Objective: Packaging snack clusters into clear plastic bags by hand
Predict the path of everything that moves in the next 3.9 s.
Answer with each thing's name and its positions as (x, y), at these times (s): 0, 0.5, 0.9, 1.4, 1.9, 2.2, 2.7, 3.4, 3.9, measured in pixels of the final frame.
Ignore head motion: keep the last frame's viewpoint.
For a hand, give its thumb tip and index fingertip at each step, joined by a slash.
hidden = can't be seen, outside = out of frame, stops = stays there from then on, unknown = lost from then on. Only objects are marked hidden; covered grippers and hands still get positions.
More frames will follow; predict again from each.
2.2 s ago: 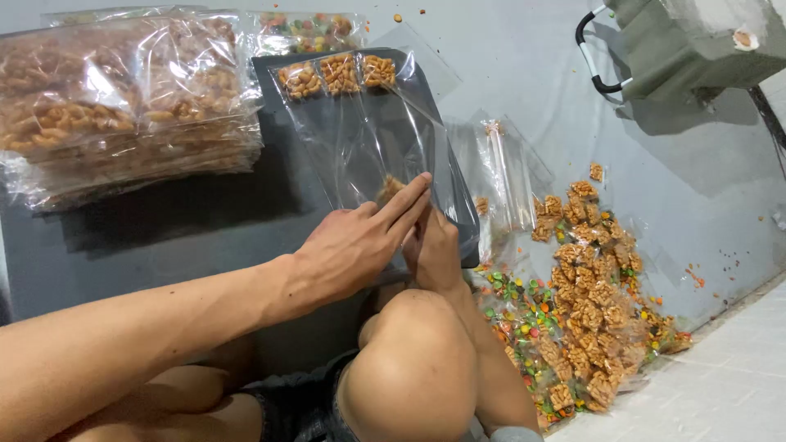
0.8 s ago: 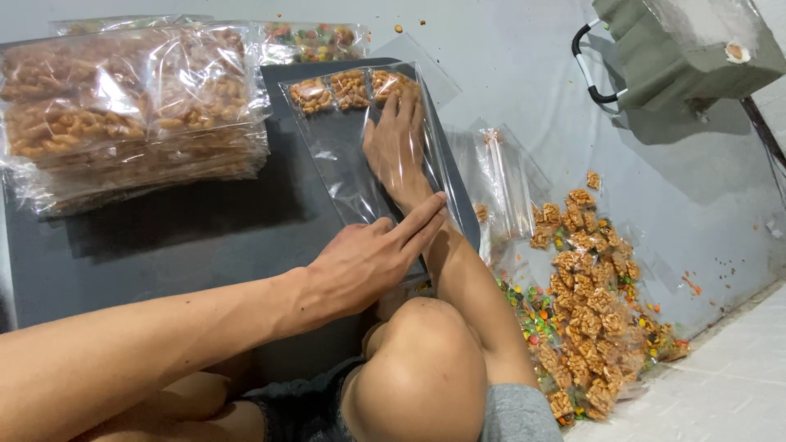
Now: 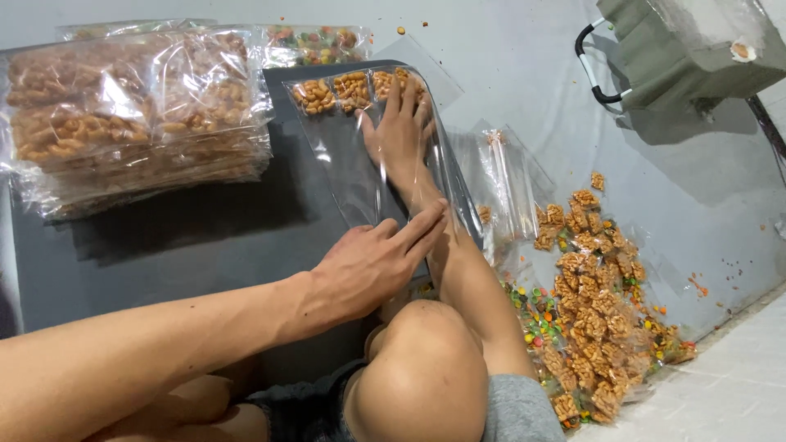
clear plastic bag: (377, 156) (377, 155) (403, 155) (408, 166) (408, 166) (408, 166) (397, 157) (370, 149) (382, 152)
wrapped brown snack cluster: hidden hidden hidden hidden hidden (566, 320) (422, 272) (337, 130) (325, 118)
left hand: (401, 256)/(440, 212) (403, 253)/(439, 214) (406, 256)/(457, 203) (390, 248)/(456, 216) (393, 246)/(459, 218) (390, 247)/(455, 219) (388, 262)/(451, 227) (399, 251)/(437, 230) (401, 251)/(431, 230)
right hand: (359, 113)/(397, 77) (357, 113)/(385, 82) (374, 159)/(386, 120) (553, 341)/(555, 328) (557, 353)/(562, 348) (564, 329)/(564, 334) (439, 294)/(444, 257) (348, 128)/(351, 118) (332, 137)/(335, 107)

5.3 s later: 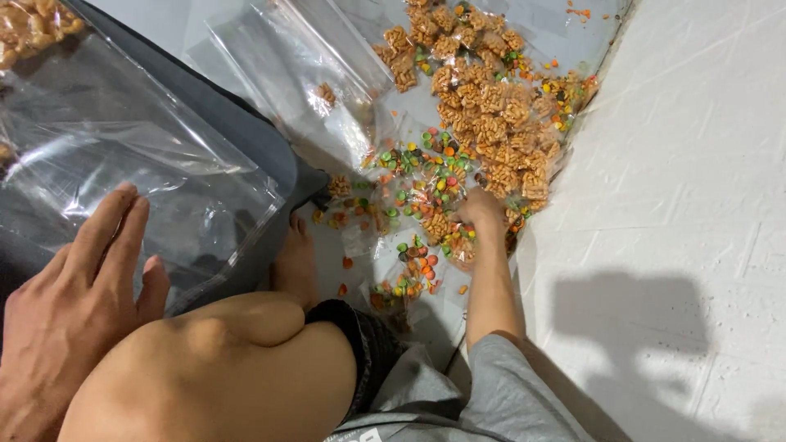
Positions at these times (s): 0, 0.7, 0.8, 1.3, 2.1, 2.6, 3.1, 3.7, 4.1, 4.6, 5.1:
clear plastic bag: (104, 153) (104, 153) (104, 153) (104, 153) (104, 153) (89, 139) (61, 162) (45, 162) (58, 144) (81, 162) (81, 162)
wrapped brown snack cluster: (440, 226) (370, 169) (297, 203) (141, 209) (248, 180) (226, 235) (101, 168) (3, 115) stops
left hand: (141, 264)/(133, 196) (175, 236)/(165, 205) (233, 264)/(163, 163) (113, 222)/(98, 160) (173, 263)/(139, 242) (161, 230)/(156, 233) (91, 241)/(114, 222) (69, 254)/(105, 234) (96, 242)/(126, 208) (199, 272)/(195, 228) (203, 282)/(206, 237)
right hand: (458, 217)/(470, 206) (404, 150)/(400, 135) (344, 157)/(325, 145) (180, 177)/(159, 144) (273, 195)/(285, 136) (242, 224)/(229, 225) (156, 207)/(128, 191) (44, 142)/outside (210, 229)/(196, 238) (480, 170)/(485, 163) (479, 145)/(499, 121)

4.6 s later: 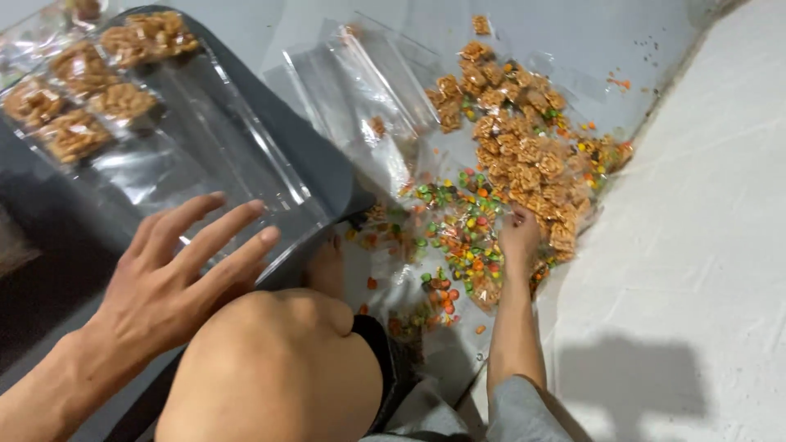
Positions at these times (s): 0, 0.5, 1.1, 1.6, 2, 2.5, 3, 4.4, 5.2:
wrapped brown snack cluster: hidden (519, 180) (502, 173) (298, 195) (341, 213) (266, 233) hidden (149, 92) (149, 92)
left hand: (260, 269)/(271, 230) (258, 280)/(275, 239) (260, 266)/(283, 241) (259, 227)/(256, 192) (251, 273)/(232, 247) (239, 254)/(238, 234) (213, 251)/(220, 225) (192, 293)/(217, 259) (214, 299)/(241, 264)
right hand: (509, 216)/(515, 210) (510, 193)/(533, 173) (503, 182)/(499, 171) (299, 230)/(308, 174) (339, 235)/(366, 201) (278, 264)/(251, 253) (262, 282)/(242, 265) (315, 303)/(279, 280) (542, 177)/(568, 175)

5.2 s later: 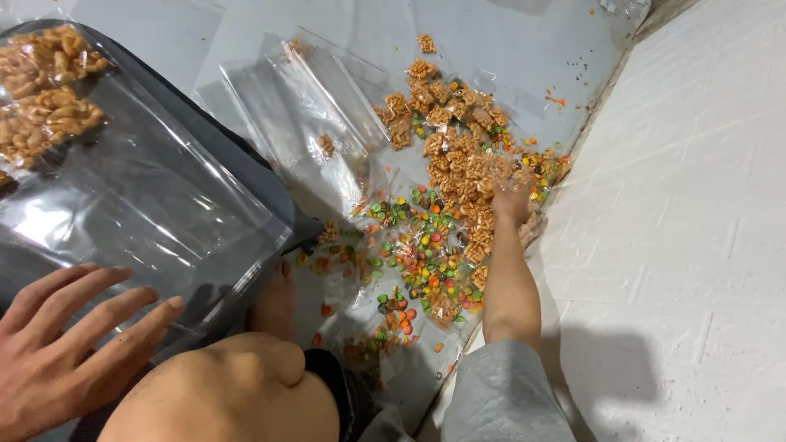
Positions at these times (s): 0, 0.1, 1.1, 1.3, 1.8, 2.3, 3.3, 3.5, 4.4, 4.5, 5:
clear plastic bag: (123, 184) (123, 184) (103, 178) (95, 180) (107, 178) (102, 191) (125, 199) (151, 241) (206, 226) (208, 216) (153, 148)
wrapped brown snack cluster: (74, 53) (74, 53) (74, 53) (74, 53) (74, 53) (74, 53) (95, 81) (126, 120) (208, 127) (224, 132) (234, 130)
wrapped brown snack cluster: outside outside outside outside outside outside outside outside (82, 230) (101, 233) (118, 225)
wrapped brown snack cluster: (21, 135) (21, 135) (21, 135) (21, 135) (21, 135) (21, 135) (40, 173) (68, 210) (148, 202) (162, 205) (178, 201)
wrapped brown snack cluster: (66, 114) (66, 114) (66, 114) (66, 114) (66, 114) (66, 114) (92, 143) (119, 184) (190, 181) (202, 184) (214, 184)
wrapped brown snack cluster: (501, 172) (500, 174) (336, 258) (277, 286) (171, 263) (110, 195) outside (5, 228) (126, 207) (141, 209) (170, 207)
left hand: (146, 342)/(173, 303) (152, 344)/(178, 302) (176, 333)/(191, 298) (157, 319)/(168, 284) (128, 336)/(115, 321) (94, 345)/(102, 321) (50, 395)/(82, 352) outside/(96, 411) outside outside outside/(12, 293)
right hand: (498, 185)/(522, 182) (492, 190)/(496, 189) (349, 264)/(350, 252) (300, 287)/(291, 276) (208, 300)/(191, 254) (116, 242)/(133, 175) (169, 323)/(125, 295) (229, 367)/(205, 307) (193, 187)/(204, 199) (205, 179)/(212, 188) (223, 176)/(238, 189)

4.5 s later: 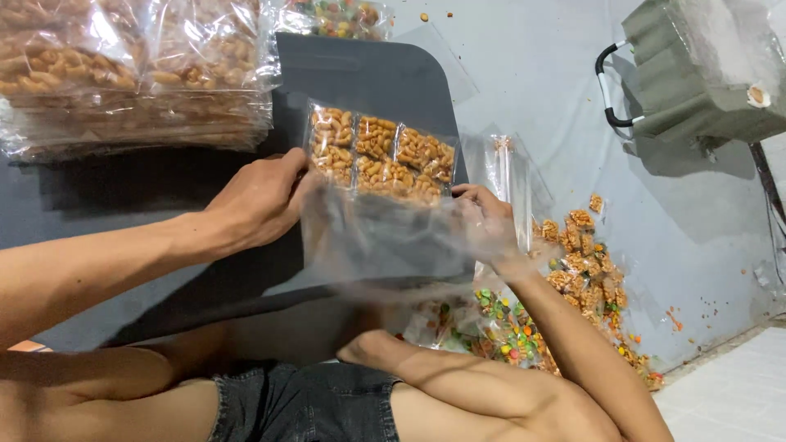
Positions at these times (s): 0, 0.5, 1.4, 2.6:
clear plastic bag: (383, 203) (388, 136) (379, 160) (368, 243)
wrapped brown snack cluster: (332, 166) (339, 167) (333, 193) hidden
wrapped brown snack cluster: (372, 176) (377, 179) (370, 202) hidden
wrapped brown snack cluster: (399, 180) (401, 185) (396, 206) hidden
wrapped brown snack cluster: (426, 190) (430, 198) (423, 214) hidden
left hand: (314, 172)/(306, 182) (311, 149)/(309, 177) (332, 156)/(312, 157) (297, 237)/(293, 223)
right hand: (463, 198)/(459, 206) (463, 201)/(458, 214) (447, 168)/(452, 173) (453, 252)/(453, 235)

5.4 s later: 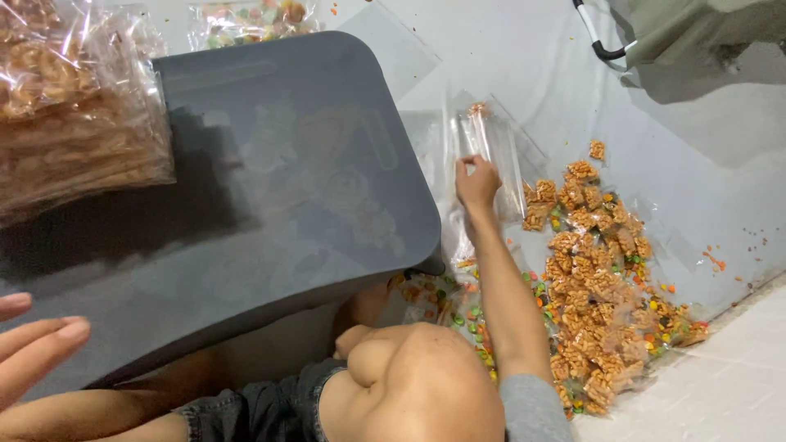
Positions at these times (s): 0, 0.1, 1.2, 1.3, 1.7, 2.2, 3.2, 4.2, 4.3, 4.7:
clear plastic bag: (452, 166) (457, 153) (357, 182) (351, 180) (393, 181) (436, 154) (376, 202) (340, 158) (341, 157) (339, 148)
right hand: (457, 164)/(461, 165) (477, 143)/(481, 143) (359, 159)/(365, 143) (398, 184)/(389, 158) (521, 113)/(521, 109) (616, 134)/(617, 117) (516, 278)/(519, 281) (381, 260)/(377, 238) (374, 254)/(366, 229) (378, 218)/(358, 171)

